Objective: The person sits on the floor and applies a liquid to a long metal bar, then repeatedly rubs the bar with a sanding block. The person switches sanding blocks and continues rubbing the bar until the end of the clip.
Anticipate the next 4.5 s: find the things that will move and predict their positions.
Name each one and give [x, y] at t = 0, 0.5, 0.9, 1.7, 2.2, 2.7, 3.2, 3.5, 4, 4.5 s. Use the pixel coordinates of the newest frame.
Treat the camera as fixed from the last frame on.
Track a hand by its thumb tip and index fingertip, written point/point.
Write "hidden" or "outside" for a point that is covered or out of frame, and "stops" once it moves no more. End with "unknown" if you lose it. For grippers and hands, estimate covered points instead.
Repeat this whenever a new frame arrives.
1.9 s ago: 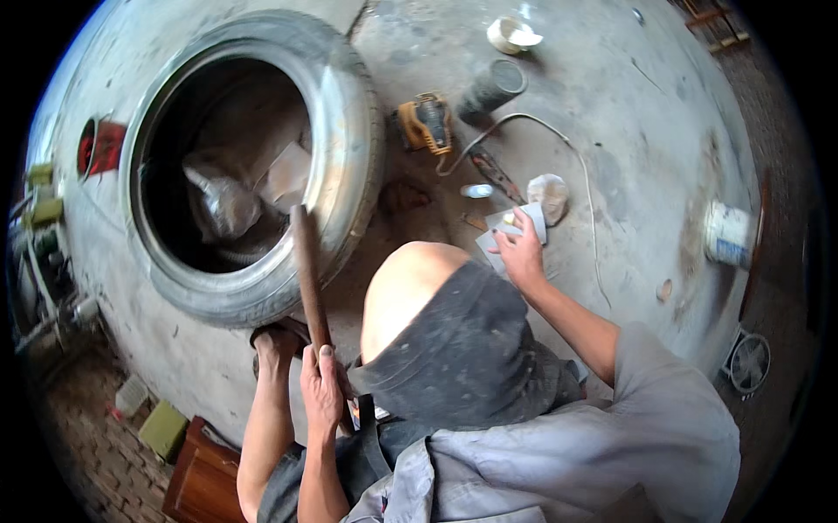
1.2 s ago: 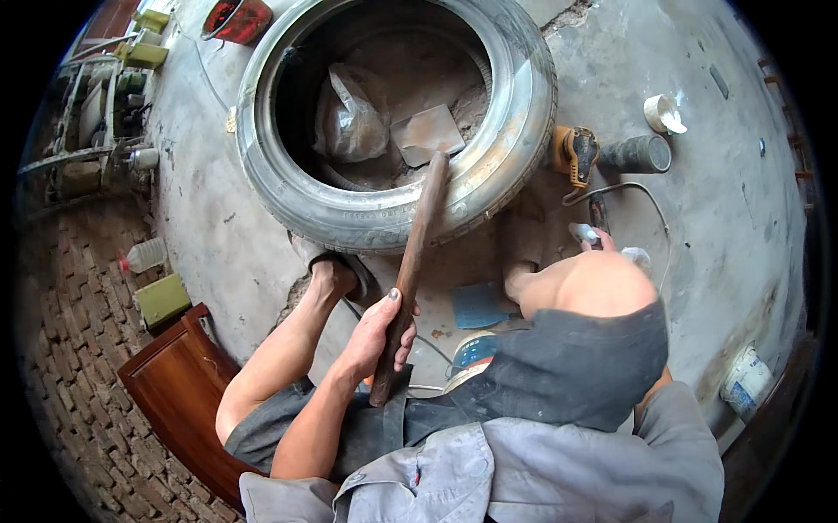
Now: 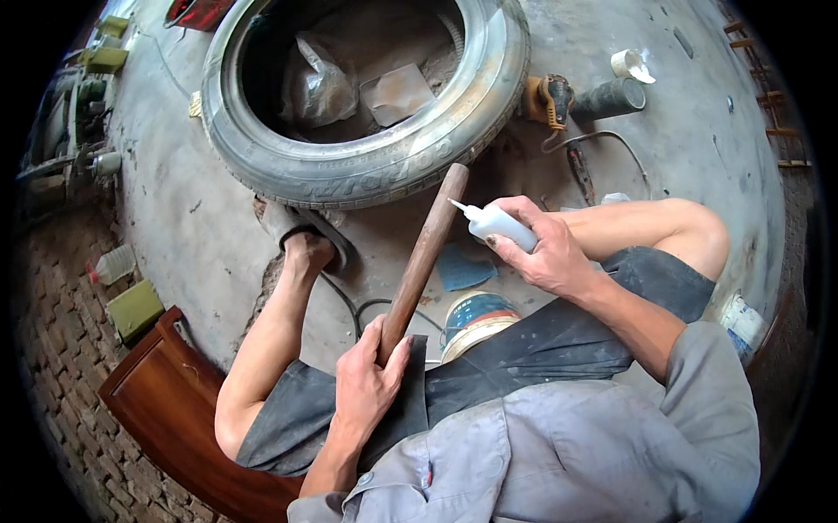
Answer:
long brown rod: [416, 272] [427, 267] [425, 266] [420, 268] [415, 267] [410, 269] [411, 269] [406, 274] [400, 287] [386, 260]
small white squeeze bottle: [500, 228] [516, 232] [523, 223] [509, 246] [511, 220] [514, 201] [516, 194] [498, 215] [500, 214] [593, 133]
left hand: [406, 340]/[388, 316] [412, 345]/[390, 313] [405, 349]/[387, 311] [405, 346]/[385, 308] [403, 345]/[382, 310] [407, 345]/[386, 324] [405, 347]/[387, 324] [397, 351]/[380, 332] [390, 347]/[371, 330] [382, 328]/[374, 322]
right hand: [495, 243]/[493, 210] [506, 243]/[504, 211] [513, 237]/[512, 203] [502, 256]/[498, 220] [502, 230]/[500, 198] [503, 216]/[500, 185] [505, 206]/[501, 178] [491, 227]/[488, 199] [491, 227]/[486, 200] [594, 146]/[589, 125]

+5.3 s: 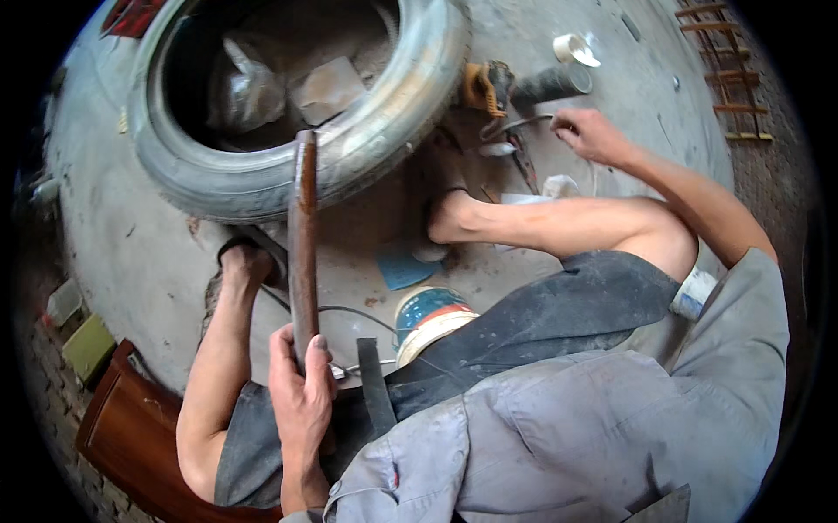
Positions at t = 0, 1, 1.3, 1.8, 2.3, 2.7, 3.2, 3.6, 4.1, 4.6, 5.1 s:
long brown rod: [304, 261] [313, 258] [354, 316] [368, 291] [373, 298] [377, 291] [375, 297] [372, 292] [366, 308] [359, 325] [359, 325]
worn blue-backed sandpaper piece: [560, 187] [552, 193] [670, 87] [384, 198] [386, 226] [395, 164] [383, 205] [376, 185] [356, 210] [349, 242] [322, 169]
left hand: [318, 341]/[313, 336] [332, 326]/[321, 321] [371, 328]/[363, 325] [385, 320]/[371, 304] [391, 324]/[358, 301] [393, 321]/[354, 296] [390, 322]/[371, 300] [387, 324]/[380, 305] [362, 327]/[378, 313] [334, 320]/[372, 321] [338, 311]/[381, 316]
right hand: [555, 134]/[550, 127] [560, 179]/[572, 173] [665, 98]/[664, 82] [388, 222]/[357, 194] [375, 239]/[358, 219] [378, 208]/[362, 173] [379, 247]/[362, 196] [371, 236]/[357, 188] [359, 230]/[343, 182] [364, 278]/[337, 232] [349, 186]/[330, 166]

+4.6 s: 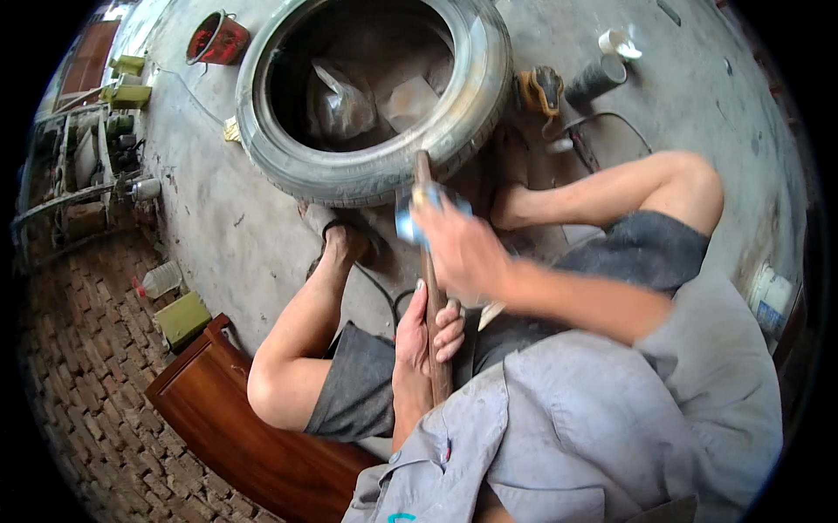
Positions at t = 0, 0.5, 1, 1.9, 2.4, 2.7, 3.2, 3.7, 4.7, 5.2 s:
long brown rod: [436, 288] [424, 299] [417, 303] [426, 279] [428, 271] [444, 262] [426, 253] [396, 185] [398, 173] [392, 184]
worn blue-backed sandpaper piece: [429, 216] [411, 157] [436, 184] [462, 293] [635, 90] [671, 143] stops
smooth gray sandpaper sheet with blue backing: [586, 224] [586, 224] [586, 224] [586, 224] [586, 224] [579, 215] [568, 201] hidden hidden [728, 122]
left hand: [416, 283]/[447, 284] [419, 275]/[455, 280] [417, 272]/[452, 263] [416, 277]/[438, 277] [417, 276]/[438, 280] [422, 279]/[429, 269] [408, 261]/[408, 255] [404, 189]/[384, 181] [412, 181]/[381, 170] [415, 177]/[380, 169]
right hand: [441, 245]/[420, 208] [430, 174]/[415, 159] [459, 222]/[413, 215] [497, 300]/[460, 287] [659, 106]/[636, 90] [653, 169]/[651, 163] [580, 216]/[598, 206] [590, 222]/[606, 212] [616, 217]/[622, 210] [738, 155]/[731, 156]

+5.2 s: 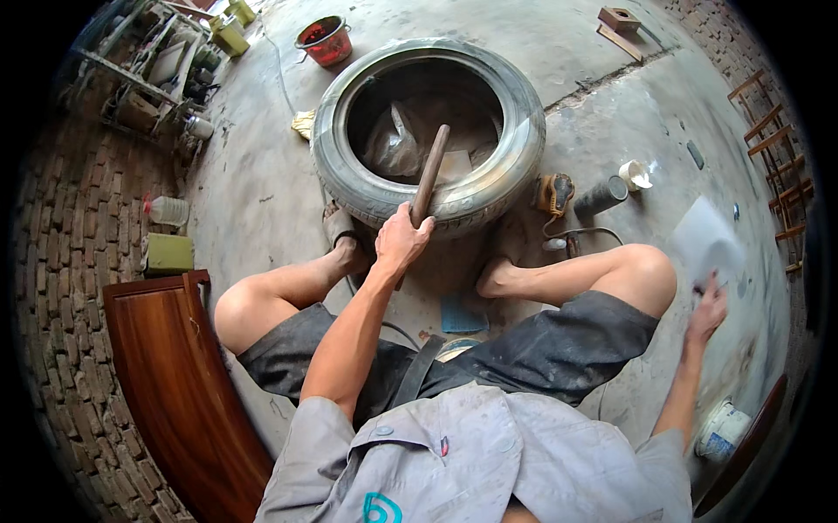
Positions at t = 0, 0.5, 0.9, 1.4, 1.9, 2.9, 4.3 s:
long brown rod: [420, 208] [422, 194] [417, 166] [423, 160] [414, 176] stops
smooth gray sandpaper sheet with blue backing: [707, 245] [534, 186] [511, 215] [501, 214] [473, 188] [445, 235] [335, 230]
left hand: [435, 220]/[410, 204] [424, 210]/[414, 202] [418, 182]/[416, 177] [422, 191]/[427, 162] [433, 196]/[444, 181] [440, 238]/[451, 246] [361, 231]/[371, 216]
right hand: [711, 274]/[706, 278] [561, 204]/[550, 211] [536, 226]/[526, 230] [532, 223]/[517, 230] [550, 171]/[525, 181] [448, 276]/[456, 230] [441, 283]/[440, 282]

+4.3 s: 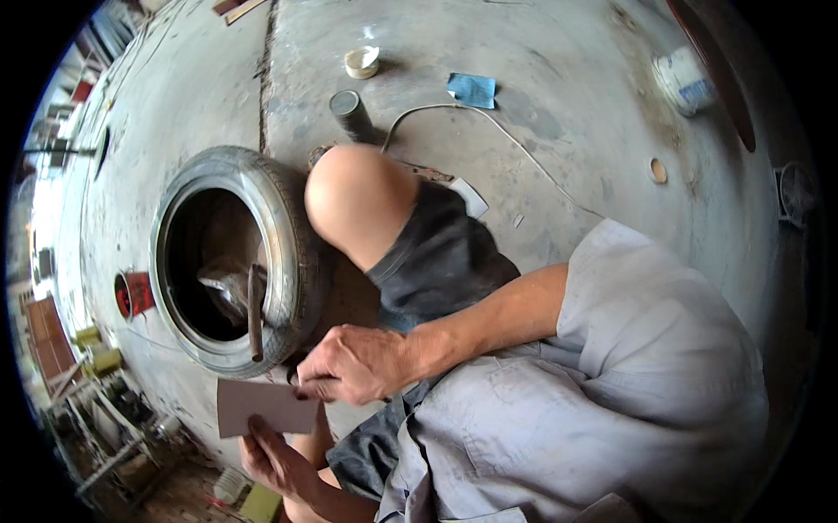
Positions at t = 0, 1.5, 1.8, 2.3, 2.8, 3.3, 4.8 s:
smooth gray sandpaper sheet with blue backing: [267, 408] [316, 389] [296, 369] [291, 389] [295, 388] [362, 375] [403, 401]
rusty knife: hidden [478, 149] [485, 23] [341, 328] [337, 338] [408, 370] [388, 386]
left hand: [251, 424]/[248, 403] [305, 391]/[310, 375] [282, 376]/[288, 355] [277, 398]/[281, 377] [285, 394]/[292, 374] [368, 377]/[377, 360] [428, 414]/[434, 406]
right hand: [306, 398]/[312, 389] [474, 154]/[475, 151] [512, 58]/[508, 56] [384, 293]/[382, 294] [378, 308]/[378, 311] [408, 362]/[424, 370] [396, 381]/[406, 383]

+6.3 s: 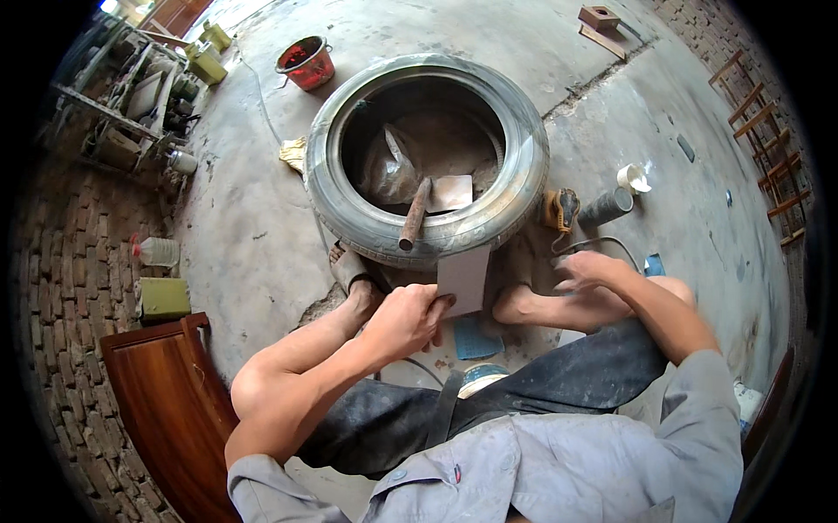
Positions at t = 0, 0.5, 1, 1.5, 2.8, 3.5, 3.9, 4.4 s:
long brown rod: [415, 214] [425, 200] [413, 261] [444, 337] [438, 307] [435, 315] stops
smooth gray sandpaper sheet with blue backing: [463, 281] [507, 279] [533, 274] [509, 275] [441, 349] [458, 284] [465, 259] [450, 300]
left hand: [447, 305]/[440, 319] [446, 221]/[418, 228] [401, 292]/[389, 297] [433, 407]/[428, 383] [427, 383]/[432, 372] [434, 385]/[431, 363] stops
right hand: [561, 290]/[560, 277] [512, 276]/[486, 277] [526, 277]/[506, 267] [505, 300]/[491, 268] [462, 336]/[430, 313] [475, 318]/[442, 301] [475, 303]/[444, 279] [471, 327]/[439, 311]

